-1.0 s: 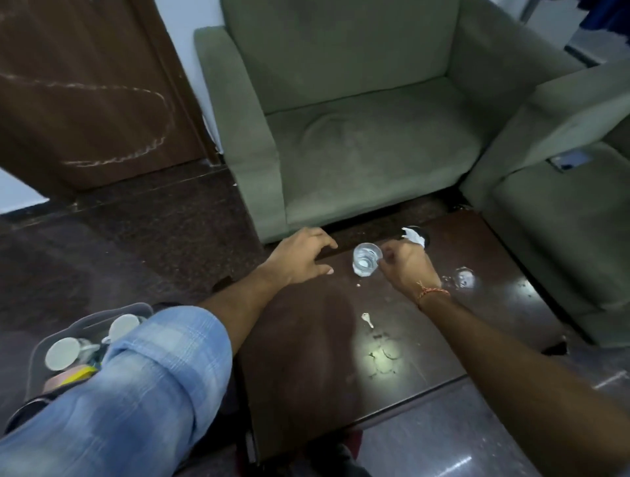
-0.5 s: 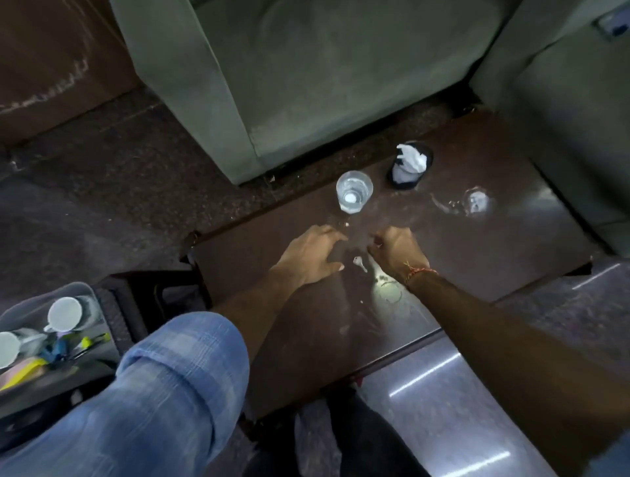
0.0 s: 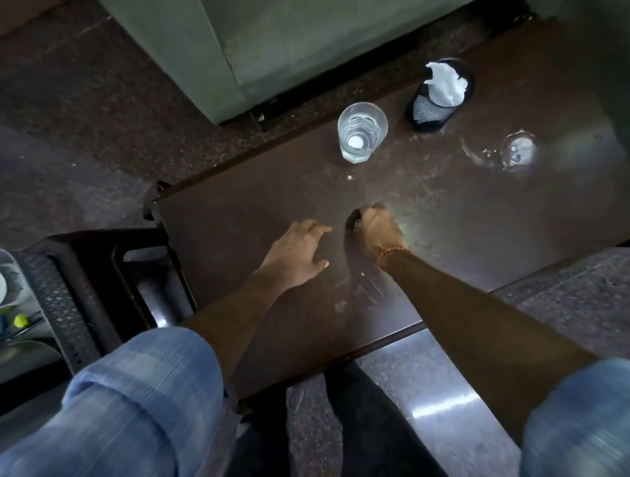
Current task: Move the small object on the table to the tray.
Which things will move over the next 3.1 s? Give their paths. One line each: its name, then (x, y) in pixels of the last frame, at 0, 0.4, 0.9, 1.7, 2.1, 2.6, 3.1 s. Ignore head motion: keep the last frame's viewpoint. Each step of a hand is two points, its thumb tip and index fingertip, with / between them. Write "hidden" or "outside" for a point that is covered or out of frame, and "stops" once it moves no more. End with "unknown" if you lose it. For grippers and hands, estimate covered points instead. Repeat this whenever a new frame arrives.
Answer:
small silver key: (355, 224) (348, 216) (339, 204) hidden outside hidden hidden
left hand: (327, 260)/(329, 224) (316, 255)/(315, 218) (286, 244)/(279, 192) unknown
right hand: (364, 228)/(365, 219) (358, 224)/(365, 218) (342, 203)/(346, 201) unknown

